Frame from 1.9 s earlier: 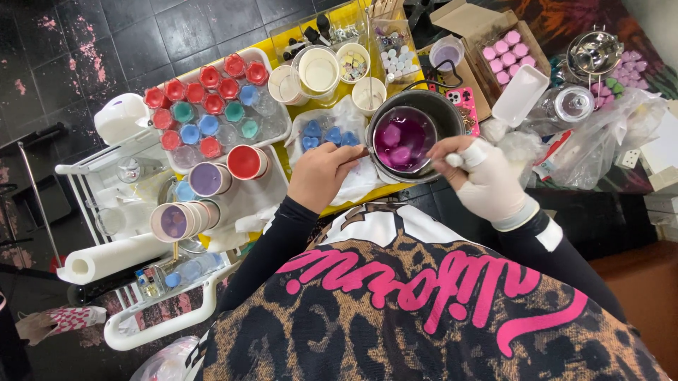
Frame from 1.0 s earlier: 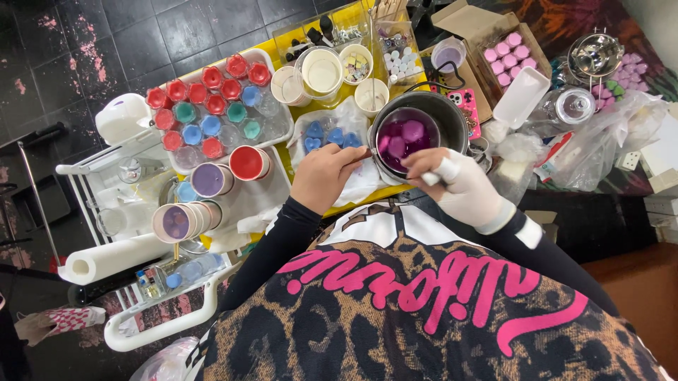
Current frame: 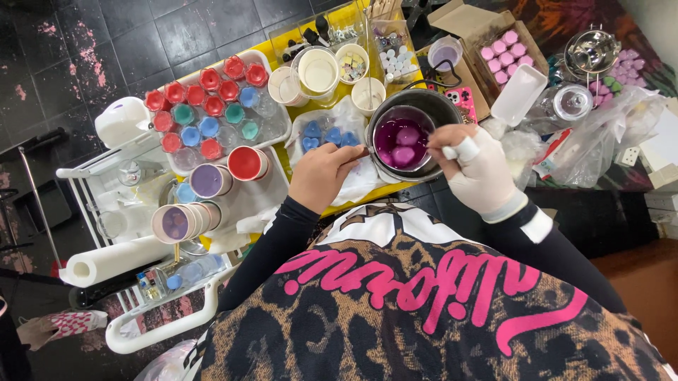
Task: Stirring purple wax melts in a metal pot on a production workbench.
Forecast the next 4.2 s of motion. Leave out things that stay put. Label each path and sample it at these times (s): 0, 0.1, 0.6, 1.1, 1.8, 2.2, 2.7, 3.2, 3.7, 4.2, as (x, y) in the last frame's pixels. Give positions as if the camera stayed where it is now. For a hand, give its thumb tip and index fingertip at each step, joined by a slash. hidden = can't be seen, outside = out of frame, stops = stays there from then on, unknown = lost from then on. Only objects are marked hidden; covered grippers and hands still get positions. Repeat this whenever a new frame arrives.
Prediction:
metal spoon with white handle: (436, 150) (438, 159) (425, 158) (411, 168) (431, 160) (411, 176) (426, 176) (460, 136) (455, 147) (472, 147)
right hand: (432, 149)/(435, 145) (434, 159)/(439, 152) (421, 157)/(422, 152) (414, 171)/(405, 165) (427, 158)/(427, 153) (411, 185)/(408, 180) (419, 179)/(422, 172) (479, 133)/(491, 128) (473, 141)/(488, 138) (489, 140)/(507, 141)

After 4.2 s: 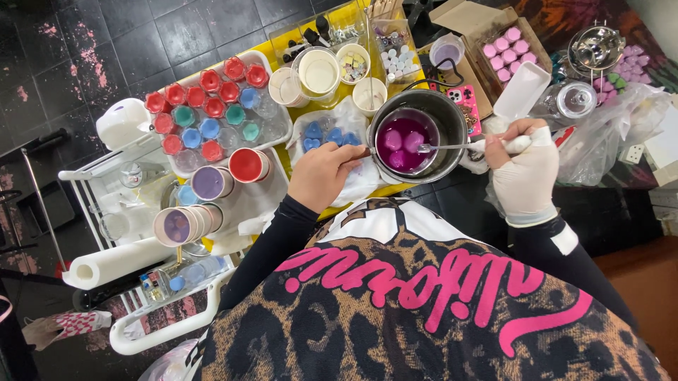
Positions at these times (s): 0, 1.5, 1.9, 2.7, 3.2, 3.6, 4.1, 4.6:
metal spoon with white handle: (471, 146) (465, 145) (475, 147) (447, 155) (466, 156) (479, 151) (470, 136) (463, 159)
right hand: (489, 138)/(507, 139) (499, 165)/(510, 168) (500, 167)/(524, 169) (464, 149)/(481, 146) (478, 145)/(504, 139) (493, 141)/(522, 138) (477, 146)/(495, 146) (469, 163)/(485, 162)

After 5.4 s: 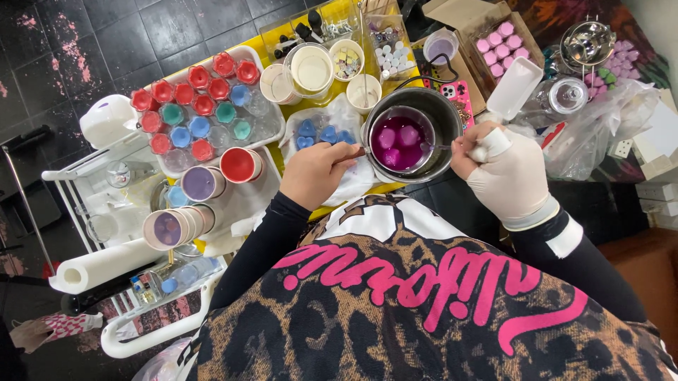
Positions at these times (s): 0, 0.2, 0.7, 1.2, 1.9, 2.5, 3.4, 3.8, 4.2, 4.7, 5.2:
metal spoon with white handle: (453, 149) (457, 137) (456, 138) (438, 130) (442, 132) (449, 144) (438, 122) (455, 122) (462, 139) (448, 125) (447, 141)
right hand: (454, 146)/(468, 145) (458, 137)/(474, 135) (463, 135)/(482, 134) (446, 140)/(453, 133) (455, 140)/(461, 134) (466, 161)/(477, 155) (449, 111)/(458, 103) (471, 122)/(479, 111) (475, 140)/(485, 136) (458, 130)/(468, 124) (464, 138)/(476, 131)

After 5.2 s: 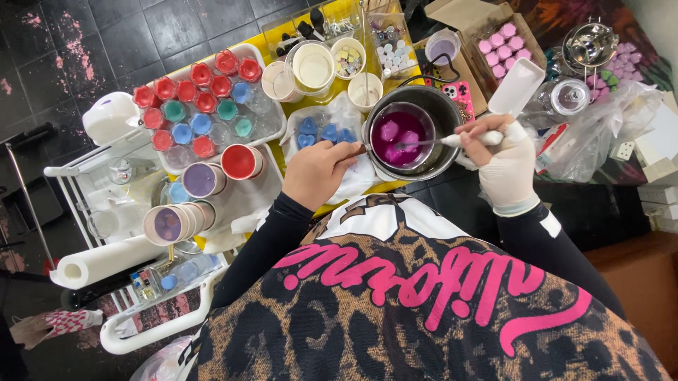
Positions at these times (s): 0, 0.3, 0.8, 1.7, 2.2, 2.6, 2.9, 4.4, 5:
metal spoon with white handle: (449, 141) (446, 141) (448, 149) (444, 152) (445, 146) (446, 145) (444, 145) (466, 163) (467, 137)
right hand: (466, 138)/(478, 131) (461, 140)/(468, 134) (460, 146)/(469, 142) (458, 154)/(465, 148) (461, 144)/(468, 140) (461, 145)/(469, 140) (456, 145)/(464, 138) (490, 177)/(493, 172) (485, 131)/(505, 130)

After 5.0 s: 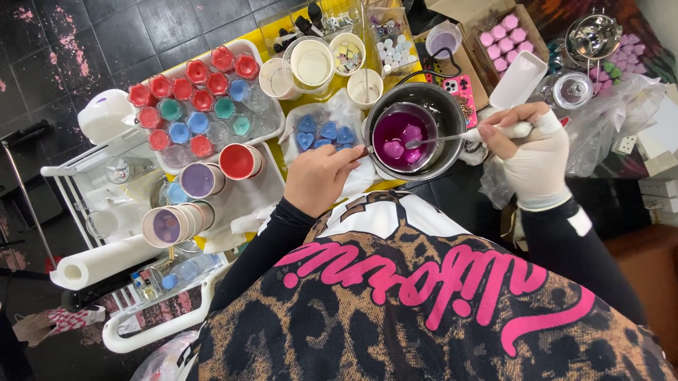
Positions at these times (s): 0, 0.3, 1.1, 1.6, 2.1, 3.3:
metal spoon with white handle: (468, 134) (470, 137) (461, 128) (464, 145) (442, 131) (429, 166)
right hand: (486, 128)/(507, 127) (486, 126)/(504, 124) (466, 137)/(480, 132) (468, 150)/(477, 147) (445, 146)/(448, 143) (423, 179)/(428, 164)

